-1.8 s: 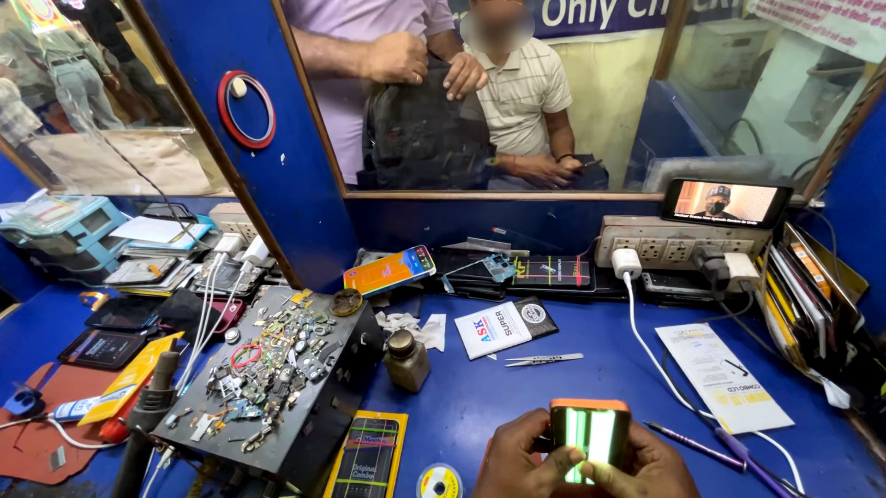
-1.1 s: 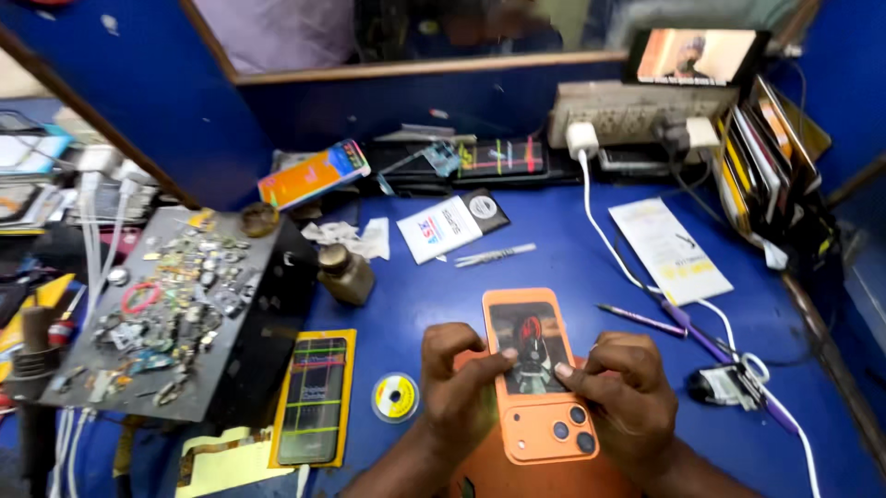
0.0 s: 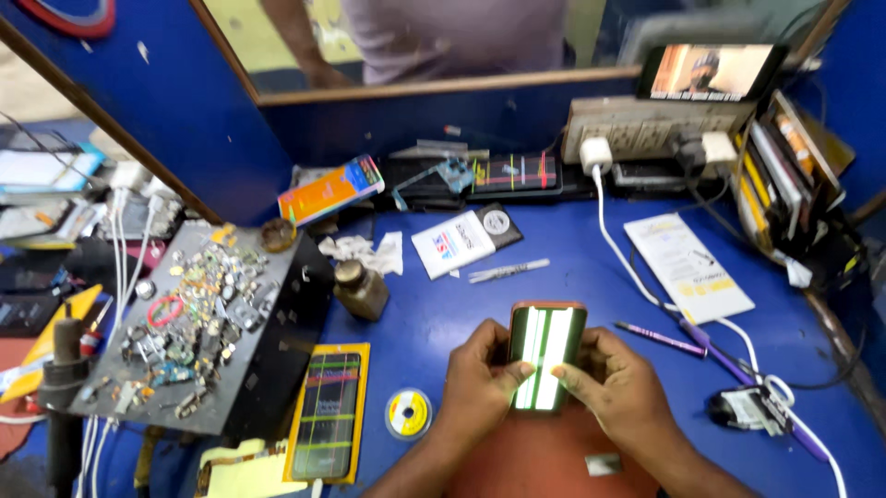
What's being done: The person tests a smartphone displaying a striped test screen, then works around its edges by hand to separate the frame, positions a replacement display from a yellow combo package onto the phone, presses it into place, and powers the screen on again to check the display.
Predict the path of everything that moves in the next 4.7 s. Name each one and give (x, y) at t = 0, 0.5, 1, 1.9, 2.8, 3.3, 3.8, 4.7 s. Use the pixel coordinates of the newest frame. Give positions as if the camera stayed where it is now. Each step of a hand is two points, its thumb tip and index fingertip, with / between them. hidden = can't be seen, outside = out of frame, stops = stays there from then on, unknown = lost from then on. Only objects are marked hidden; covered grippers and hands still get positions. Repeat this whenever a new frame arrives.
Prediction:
orange smartphone: (543, 358) (529, 352) (532, 346) (529, 342) (519, 330) (537, 342) (535, 339) (502, 343)
left hand: (534, 362)/(520, 350) (530, 371)/(524, 338) (536, 370)/(529, 336) (505, 339)/(523, 337) (511, 339)/(514, 326) (492, 334)/(525, 321) (487, 327)/(526, 321) (528, 355)/(466, 286)
right hand: (554, 368)/(555, 342) (543, 391)/(543, 363) (547, 381)/(550, 375) (555, 382)/(543, 359) (546, 398)/(538, 346) (543, 394)/(547, 337) (563, 360)/(545, 341) (540, 417)/(527, 348)

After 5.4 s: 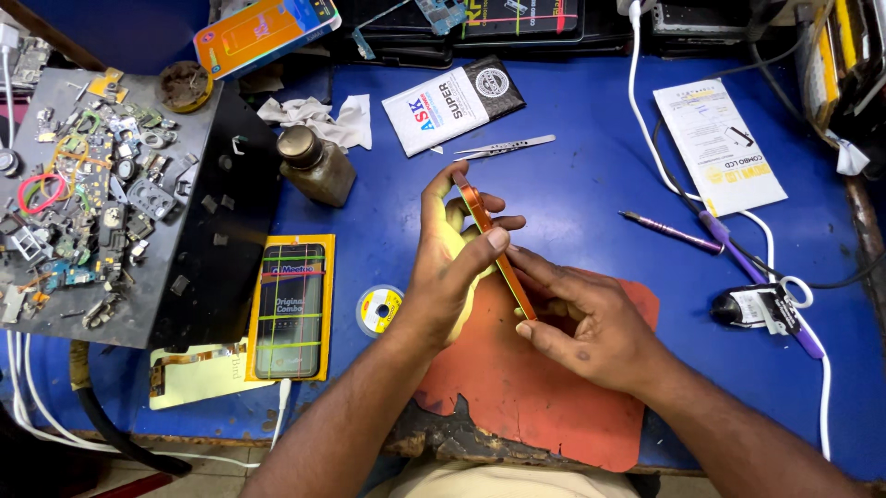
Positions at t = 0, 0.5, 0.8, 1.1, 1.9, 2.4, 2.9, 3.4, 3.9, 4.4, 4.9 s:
orange smartphone: (494, 249) (496, 246) (496, 246) (495, 246) (456, 241) (472, 249) (536, 211) (535, 233) (540, 247) (544, 254) (529, 239)
left hand: (500, 239)/(463, 163) (508, 242)/(461, 165) (506, 242)/(459, 164) (502, 241)/(458, 164) (388, 187)/(486, 188) (403, 203)/(499, 192) (488, 216)/(457, 177) (504, 236)/(480, 204) (513, 248)/(491, 222) (533, 277)/(507, 194) (499, 226)/(478, 198)
right hand: (524, 330)/(512, 245) (530, 330)/(516, 248) (529, 326)/(518, 247) (529, 326)/(515, 247) (522, 333)/(520, 288) (491, 372)/(474, 310) (580, 250)/(581, 212) (580, 256)/(585, 230) (577, 267)/(578, 238) (591, 239)/(568, 221) (560, 271)/(584, 239)

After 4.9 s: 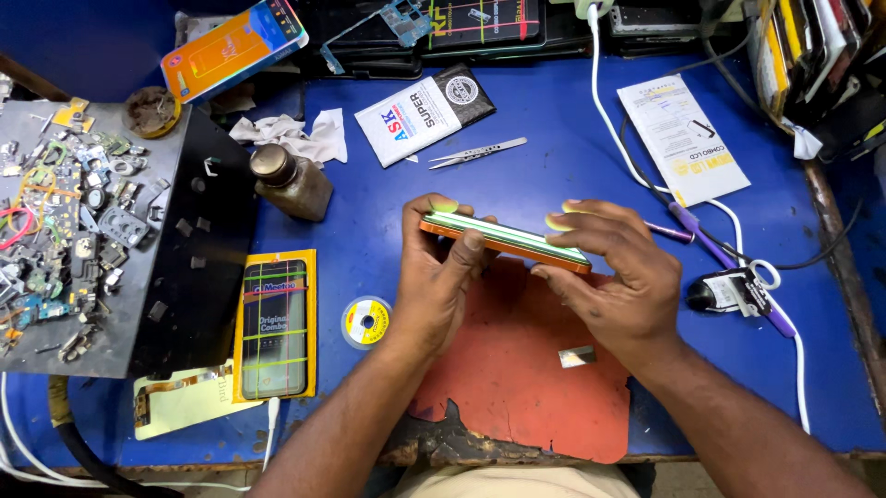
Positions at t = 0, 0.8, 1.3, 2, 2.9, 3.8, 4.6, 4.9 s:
orange smartphone: (505, 241) (514, 251) (511, 251) (507, 258) (459, 259) (454, 263) (455, 264) (461, 269)
left hand: (474, 230)/(454, 204) (465, 227)/(457, 182) (462, 223)/(463, 185) (451, 221)/(460, 179) (369, 207)/(455, 158) (367, 211)/(467, 164) (371, 209)/(461, 162) (378, 213)/(475, 175)
right hand: (537, 271)/(557, 238) (530, 279)/(540, 257) (527, 284)/(535, 258) (509, 297)/(521, 259) (521, 313)/(538, 241) (531, 287)/(535, 248) stops

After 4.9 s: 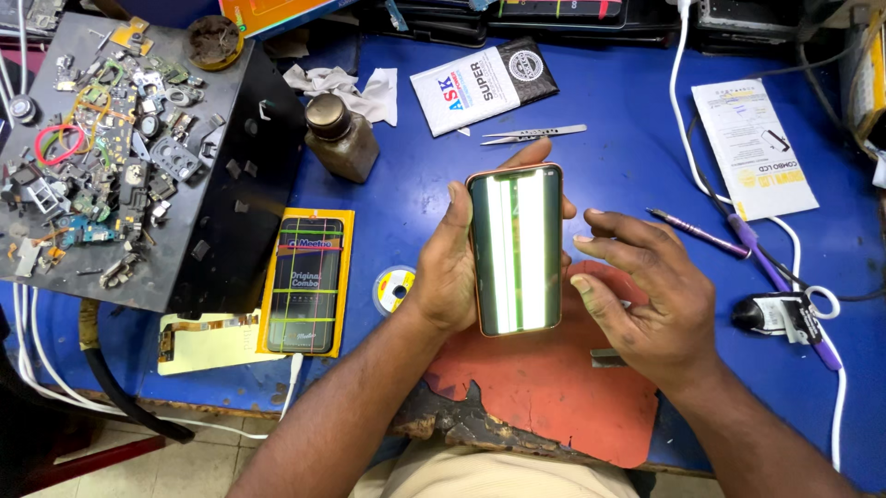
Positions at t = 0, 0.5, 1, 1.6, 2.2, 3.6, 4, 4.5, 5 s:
orange smartphone: (516, 250) (527, 258) (521, 253) (501, 234) (519, 242) (512, 241) (508, 239) stops
left hand: (444, 180)/(543, 154) (463, 195)/(557, 170) (449, 184)/(549, 158) (415, 172)/(481, 123) (445, 178)/(506, 168) (430, 180)/(483, 155) (427, 183)/(482, 149) (425, 182)/(480, 148) (422, 186)/(477, 143)
right hand: (576, 279)/(587, 242) (577, 279)/(586, 243) (575, 277)/(585, 239) (570, 293)/(543, 291) (595, 287)/(564, 293) (594, 288)/(562, 287) (588, 288)/(559, 288) (586, 287)/(554, 288) (572, 290)/(540, 283)

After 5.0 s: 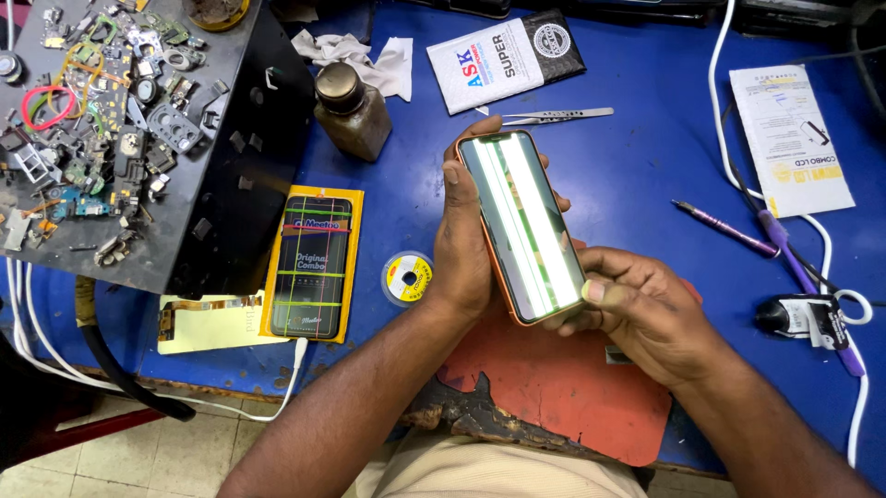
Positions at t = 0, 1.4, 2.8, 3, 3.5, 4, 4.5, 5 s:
orange smartphone: (522, 227) (552, 227) (498, 325) (511, 325) (523, 329) (527, 345) (525, 330) (522, 335)
small silver metal blade piece: (617, 356) hidden (615, 348) (619, 366) (633, 369) (642, 355) (644, 351) (637, 346)
left hand: (442, 169)/(500, 124) (562, 217)/(568, 148) (429, 265)/(521, 226) (438, 263)/(528, 232) (441, 273)/(520, 234) (439, 255)/(542, 251) (427, 278)/(504, 246) (420, 291)/(489, 259)
right hand: (592, 285)/(557, 275) (561, 288)/(553, 259) (621, 348)/(623, 328) (622, 352)/(632, 335) (638, 373)/(621, 343) (652, 355)/(649, 334) (647, 353)/(651, 337) (642, 358)/(653, 339)

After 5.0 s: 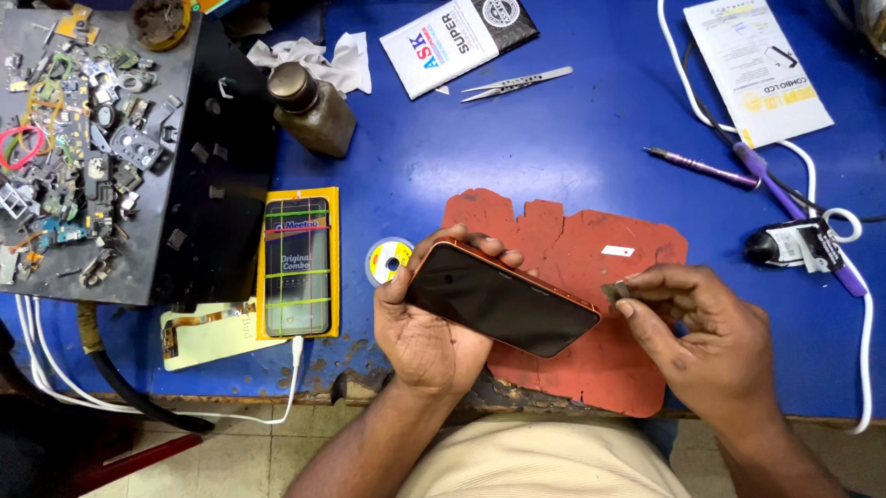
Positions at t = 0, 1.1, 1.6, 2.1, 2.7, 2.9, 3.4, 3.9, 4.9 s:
orange smartphone: (501, 299) (526, 313) (542, 309) (525, 295) (510, 288) (504, 285) (512, 280) (523, 291) (509, 301)
small silver metal blade piece: (616, 292) (600, 288) (621, 264) (615, 252) (610, 243) (610, 246) (607, 252) (613, 256) (529, 274)
left hand: (395, 270)/(458, 229) (422, 269)/(451, 241) (438, 278)/(474, 245) (414, 272)/(469, 228) (418, 251)/(464, 233) (469, 268)/(465, 229) (480, 265)/(471, 213) (429, 267)/(487, 233) (434, 277)/(492, 248)
right hand: (630, 307)/(638, 286) (602, 339)/(604, 309) (633, 313)/(631, 287) (604, 285)/(593, 266) (619, 257)/(615, 246) (617, 259)/(613, 249) (607, 263)/(617, 237) (622, 285)/(624, 267) (538, 285)/(548, 267)

